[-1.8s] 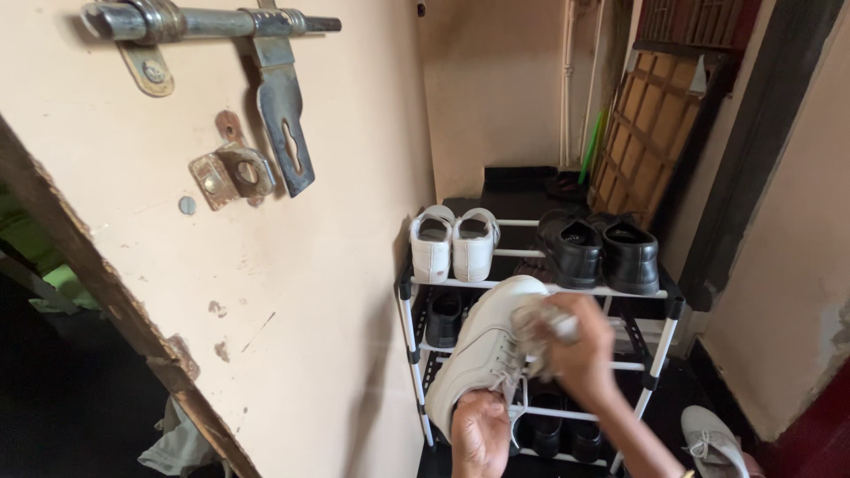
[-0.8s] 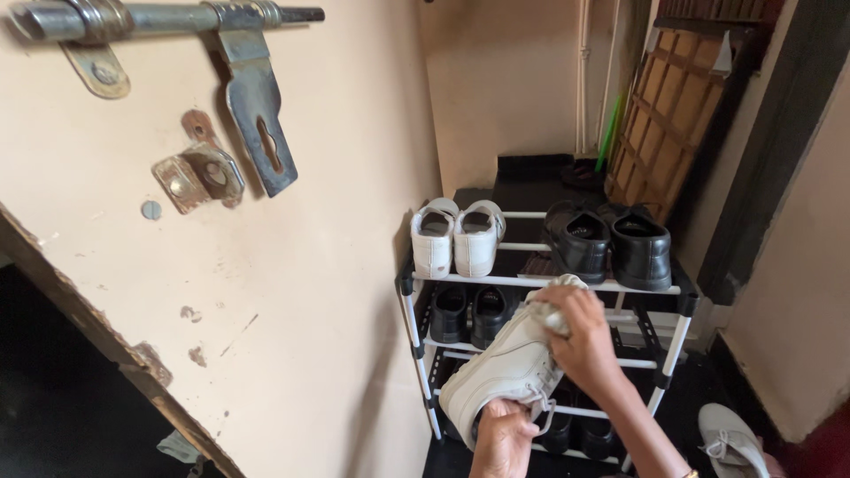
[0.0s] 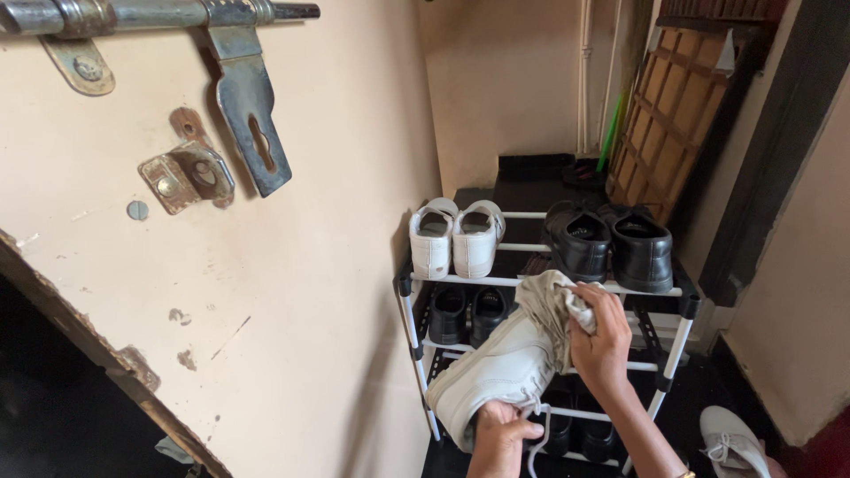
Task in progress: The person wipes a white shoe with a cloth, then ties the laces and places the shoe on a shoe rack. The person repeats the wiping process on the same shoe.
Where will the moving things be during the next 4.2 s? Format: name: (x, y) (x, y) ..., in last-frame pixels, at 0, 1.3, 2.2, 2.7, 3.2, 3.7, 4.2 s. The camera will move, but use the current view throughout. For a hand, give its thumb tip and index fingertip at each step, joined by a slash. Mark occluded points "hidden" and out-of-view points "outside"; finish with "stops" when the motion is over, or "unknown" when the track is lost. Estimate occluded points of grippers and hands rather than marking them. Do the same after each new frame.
white lace-up shoe: (502, 365) (496, 342) (462, 329) (477, 330) (465, 326) (444, 324) (444, 342)
crumpled off-white cloth: (555, 305) (545, 305) (506, 363) (530, 332) (522, 350) (489, 378) (493, 374)
left hand: (534, 434)/(515, 363) (470, 388)/(482, 357) (437, 379)/(455, 346) (451, 379)/(468, 346) (433, 369)/(456, 344) (409, 372)/(433, 344) (411, 369)/(440, 344)
right hand: (569, 312)/(573, 292) (540, 312)/(549, 299) (498, 381)/(504, 365) (523, 346)/(529, 329) (520, 359)/(522, 343) (483, 408)/(484, 388) (494, 395)/(488, 382)

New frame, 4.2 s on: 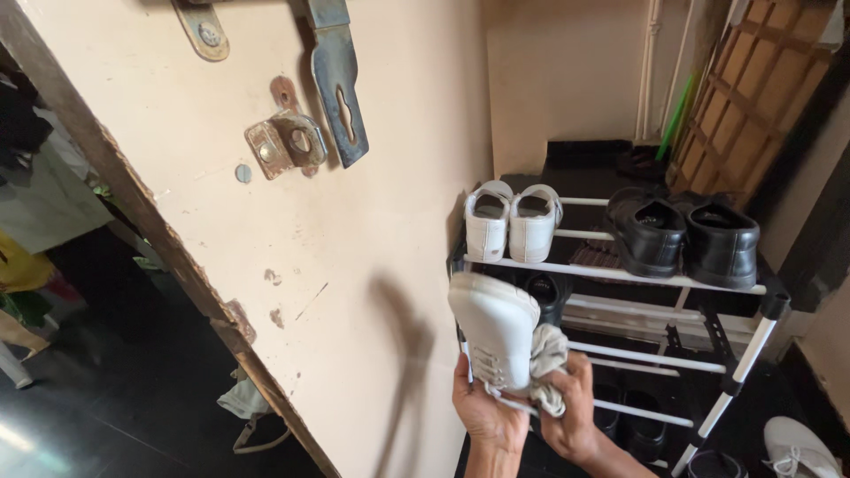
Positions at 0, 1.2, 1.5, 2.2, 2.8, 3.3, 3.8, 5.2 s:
white lace-up shoe: (495, 329) (504, 371) (525, 353) (506, 355) (509, 352) (525, 364) (504, 354) (504, 356)
crumpled off-white cloth: (547, 365) (538, 360) (592, 373) (554, 371) (534, 371) (577, 361) (549, 385) (568, 368)
left hand: (462, 355)/(491, 332) (562, 378)/(556, 357) (542, 398)/(543, 367) (544, 384)/(538, 355) (548, 396)/(545, 373) (546, 388)/(540, 374) (522, 382)/(514, 362) (492, 366)/(497, 342)
right hand: (547, 386)/(543, 372) (551, 396)/(536, 367) (597, 370)/(592, 349) (554, 424)/(540, 371) (520, 402)/(519, 358) (569, 371)/(571, 337) (546, 416)/(541, 366) (558, 379)/(558, 352)

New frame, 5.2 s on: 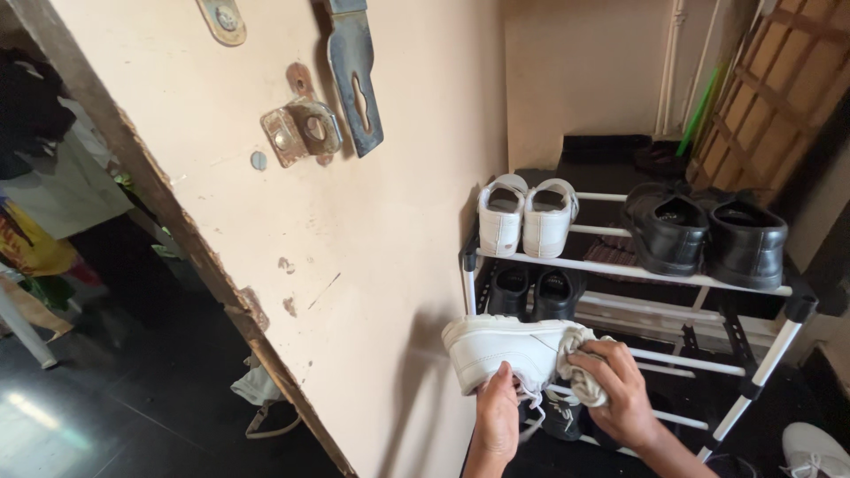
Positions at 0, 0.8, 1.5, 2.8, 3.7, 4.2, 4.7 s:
white lace-up shoe: (515, 353) (546, 335) (557, 322) (555, 344) (554, 337) (532, 322) (536, 324)
crumpled off-white cloth: (580, 368) (640, 323) (589, 360) (622, 334) (633, 314) (544, 426) (575, 358)
left hand: (502, 363)/(508, 339) (489, 351)/(523, 333) (481, 357)/(526, 334) (557, 382)/(546, 350) (536, 370)/(532, 345) (494, 364)/(505, 342) (500, 356)/(511, 336)
right hand: (570, 378)/(570, 351) (627, 320)/(644, 307) (575, 376)/(581, 354) (614, 341)/(610, 312) (634, 340)/(640, 296) (530, 435)/(537, 386) (553, 363)/(566, 349)

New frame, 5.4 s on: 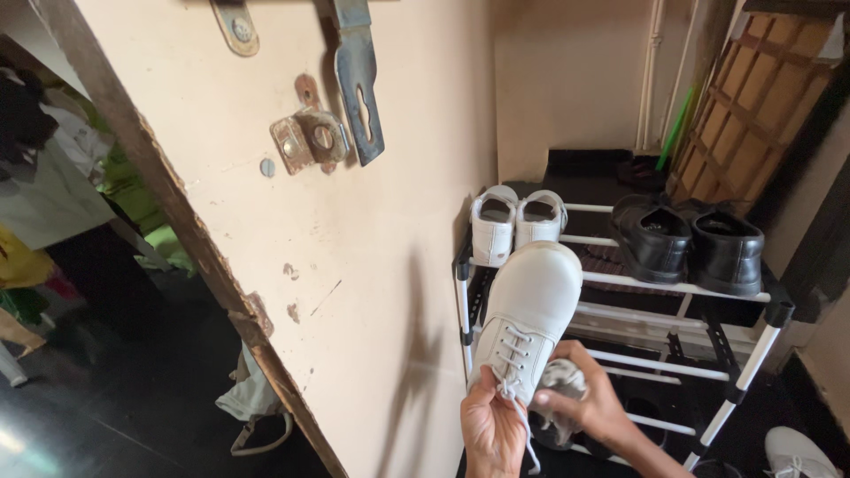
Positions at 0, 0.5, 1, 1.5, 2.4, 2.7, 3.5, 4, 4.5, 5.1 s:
white lace-up shoe: (526, 325) (612, 370) (611, 352) (555, 335) (546, 338) (517, 325) (563, 329) (583, 337) (604, 336) (603, 376)
crumpled off-white cloth: (560, 396) (669, 428) (658, 401) (659, 310) (590, 330) (557, 397) (687, 457) outside stops
left hand: (482, 370)/(499, 353) (532, 384)/(562, 376) (514, 385)/(588, 376) (482, 374)/(540, 348) (493, 376)/(531, 358) (463, 367)/(499, 352) (529, 361)/(549, 350) (576, 377)/(573, 360) (601, 406)/(602, 372) (607, 408)/(608, 397)
right hand: (537, 399)/(547, 358) (643, 428)/(593, 302) (651, 373)/(621, 332) (673, 299)/(668, 277) (576, 338)/(583, 326) (549, 416)/(547, 398) outside (687, 381)/(686, 379) (609, 390)/(622, 375) (641, 417)/(639, 334)

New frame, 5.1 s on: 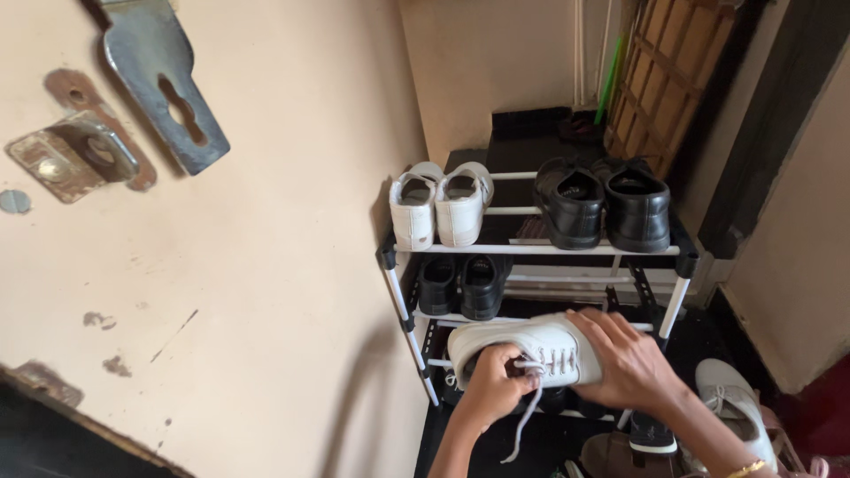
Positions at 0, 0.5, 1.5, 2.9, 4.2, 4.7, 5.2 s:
white lace-up shoe: (534, 351) (561, 328) (541, 325) (536, 336) (536, 329) (539, 329) (543, 328)
left hand: (538, 382)/(539, 371) (549, 352)/(548, 334) (528, 331)/(526, 316) (528, 313)/(526, 295) (524, 326)/(538, 315) (525, 318)/(528, 296) (527, 313)/(532, 287)
right hand: (573, 386)/(566, 304) (552, 375)/(604, 348) (554, 341)/(575, 333) (534, 303)/(538, 296) (535, 338)/(550, 308) (536, 405)/(543, 331) (590, 383)/(550, 338)

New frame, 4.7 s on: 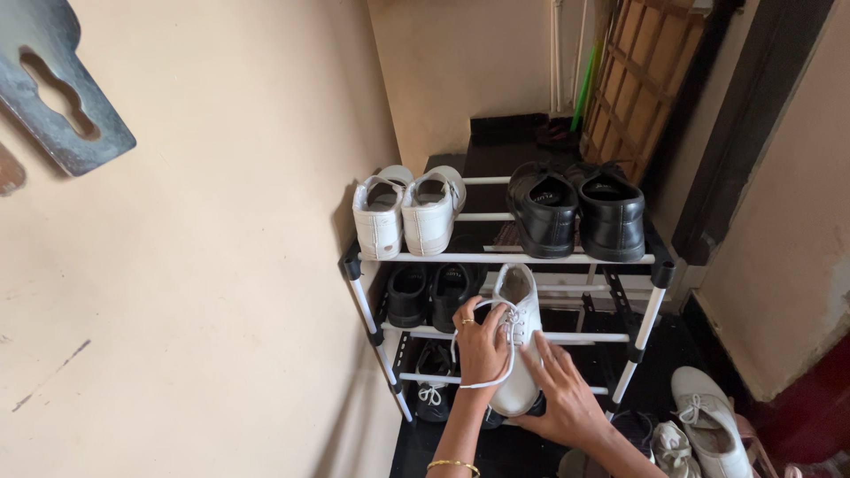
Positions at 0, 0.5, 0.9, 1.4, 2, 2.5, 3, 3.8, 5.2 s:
left hand: (502, 328)/(505, 305) (504, 322)/(509, 295) (508, 317)/(510, 303) (505, 317)/(506, 309) (512, 316)/(513, 303) (505, 311)/(503, 306) (447, 293)/(466, 321) (505, 313)/(512, 307) (479, 301)/(506, 313)
right hand: (515, 420)/(521, 341) (570, 396)/(529, 348) (519, 323)/(521, 312) (527, 319)/(525, 310) (529, 314)/(524, 304) (535, 305)/(529, 303) (538, 297)/(531, 299) (632, 276)/(615, 284) (547, 307)/(544, 304)

